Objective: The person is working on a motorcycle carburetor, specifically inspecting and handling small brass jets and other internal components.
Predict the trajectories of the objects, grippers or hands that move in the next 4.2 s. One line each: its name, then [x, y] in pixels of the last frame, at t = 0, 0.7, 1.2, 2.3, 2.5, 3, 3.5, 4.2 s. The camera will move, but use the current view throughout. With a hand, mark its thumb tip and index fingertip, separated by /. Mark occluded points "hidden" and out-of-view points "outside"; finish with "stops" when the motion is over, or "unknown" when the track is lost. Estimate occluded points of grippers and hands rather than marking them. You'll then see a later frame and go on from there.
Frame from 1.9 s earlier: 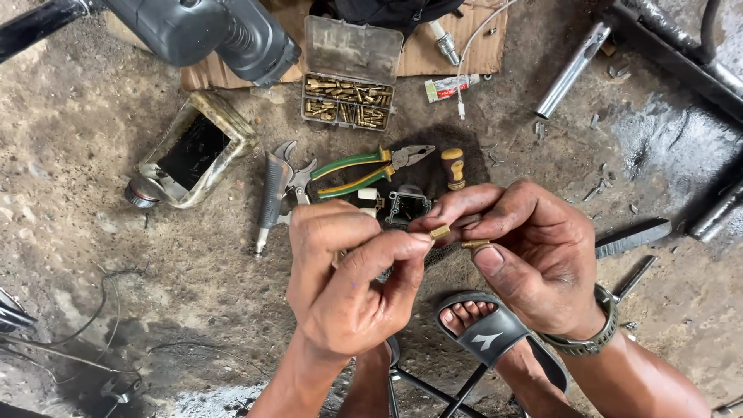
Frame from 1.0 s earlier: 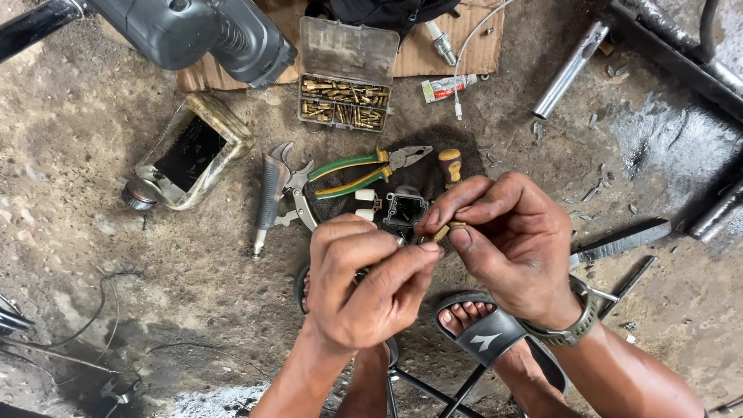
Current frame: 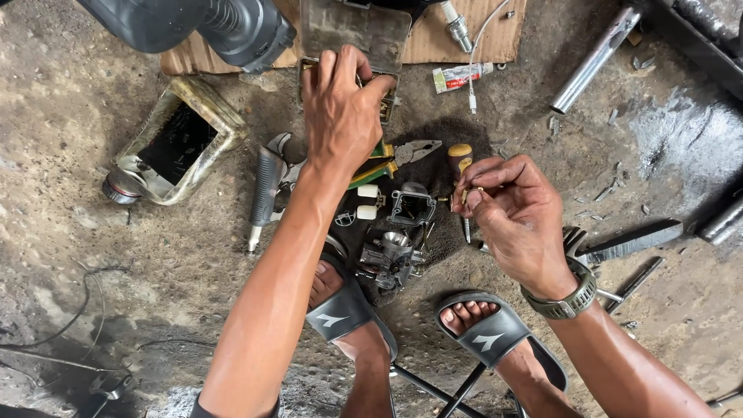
small brass jet: hidden hidden hidden [420, 163] [421, 163] [341, 85] hidden hidden
left hand: [372, 88]/[382, 81] [370, 78]/[357, 90] [376, 79]/[363, 93] [405, 163]/[402, 162] [406, 161]/[401, 163] [334, 90]/[337, 83] [361, 83]/[360, 83] [367, 71]/[356, 72]
right hand: [470, 195]/[488, 188] [468, 205]/[479, 188] [466, 202]/[476, 188] [475, 206]/[492, 194] stops

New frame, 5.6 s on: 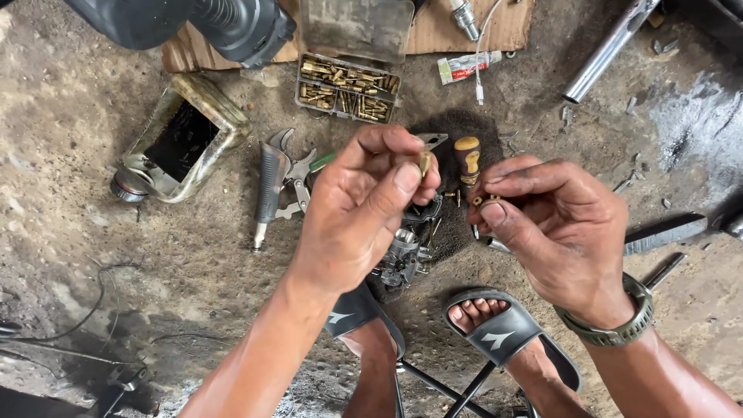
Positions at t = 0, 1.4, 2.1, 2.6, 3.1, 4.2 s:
small brass jet: [477, 201] [488, 200] [488, 204] [484, 207] [489, 203] [460, 214]
small brass jet: [495, 197] [504, 197] [503, 201] [499, 203] [503, 200] [475, 211]
left hand: [411, 180]/[416, 151] [348, 75]/[353, 83] [380, 71]/[376, 58] [386, 71]/[396, 54] [383, 70]/[397, 61] [420, 205]/[424, 184]
right hand: [485, 216]/[498, 194] [496, 214]/[510, 193] [495, 218]/[511, 200] [493, 219]/[506, 204] [495, 215]/[511, 199] [470, 231]/[474, 206]

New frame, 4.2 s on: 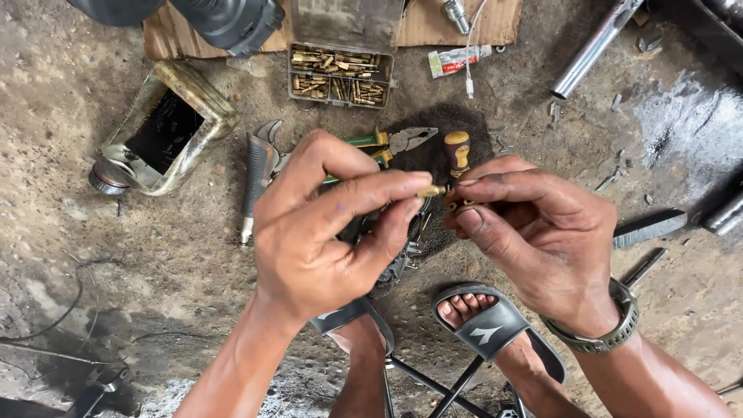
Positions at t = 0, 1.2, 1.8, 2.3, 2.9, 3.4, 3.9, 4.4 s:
small brass jet: [453, 206] hidden [440, 190] [451, 181] [449, 186] stops
left hand: [414, 194]/[419, 172] [418, 199]/[420, 179] [346, 65]/[339, 51] [344, 68]/[347, 76] [346, 76]/[338, 86] [349, 83]/[346, 79] [371, 63]/[359, 84] [379, 76]/[370, 64]
right hand: [463, 222]/[467, 197] [445, 206]/[445, 186] [449, 203]/[449, 186] [459, 194]/[462, 176] [456, 197]/[460, 183] stops

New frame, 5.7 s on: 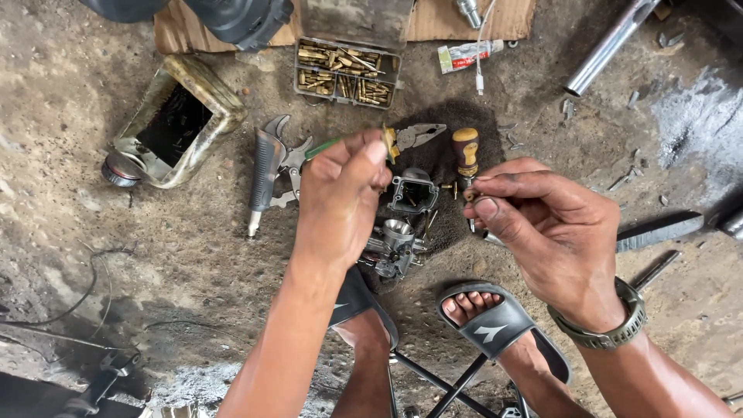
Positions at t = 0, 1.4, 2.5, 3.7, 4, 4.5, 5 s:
small brass jet: [468, 195] hidden hidden [464, 198] [477, 177] [464, 165] [458, 161]
small brass jet: [477, 196] hidden hidden [481, 194] [493, 174] [478, 162] [471, 156]
small brass jet: [385, 137] [411, 213] [403, 236] [339, 197] [311, 112] [347, 47] hidden
left hand: [382, 153]/[386, 148] [399, 223]/[420, 203] [403, 244]/[408, 224] [329, 206]/[326, 195] [305, 128]/[300, 119] [347, 60]/[342, 34] [384, 100]/[385, 108]
right hand: [478, 214]/[482, 194] [449, 250]/[430, 225] [450, 247]/[438, 234] [475, 210]/[492, 184] [484, 182]/[502, 161] [470, 172]/[486, 149] [464, 165]/[477, 146]

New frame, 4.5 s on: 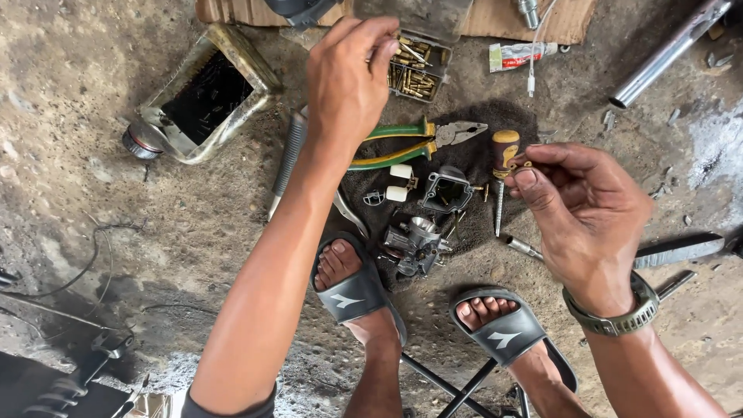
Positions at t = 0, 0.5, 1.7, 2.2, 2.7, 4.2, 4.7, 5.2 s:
small brass jet: hidden hidden hidden hidden hidden [495, 229] [487, 224] [503, 253]
left hand: [393, 48]/[391, 21] [420, 95]/[419, 103] [425, 110]/[415, 103] [423, 98]/[418, 106] [410, 96]/[423, 95] [502, 245]/[487, 213] [470, 223]/[485, 212] [503, 256]/[503, 241]
right hand: [518, 173]/[536, 151] [512, 166]/[526, 148] [519, 177]/[532, 160] [528, 179]/[542, 161] [529, 179]/[542, 162] [512, 237]/[506, 220] [498, 229]/[503, 213] [506, 240]/[491, 228]

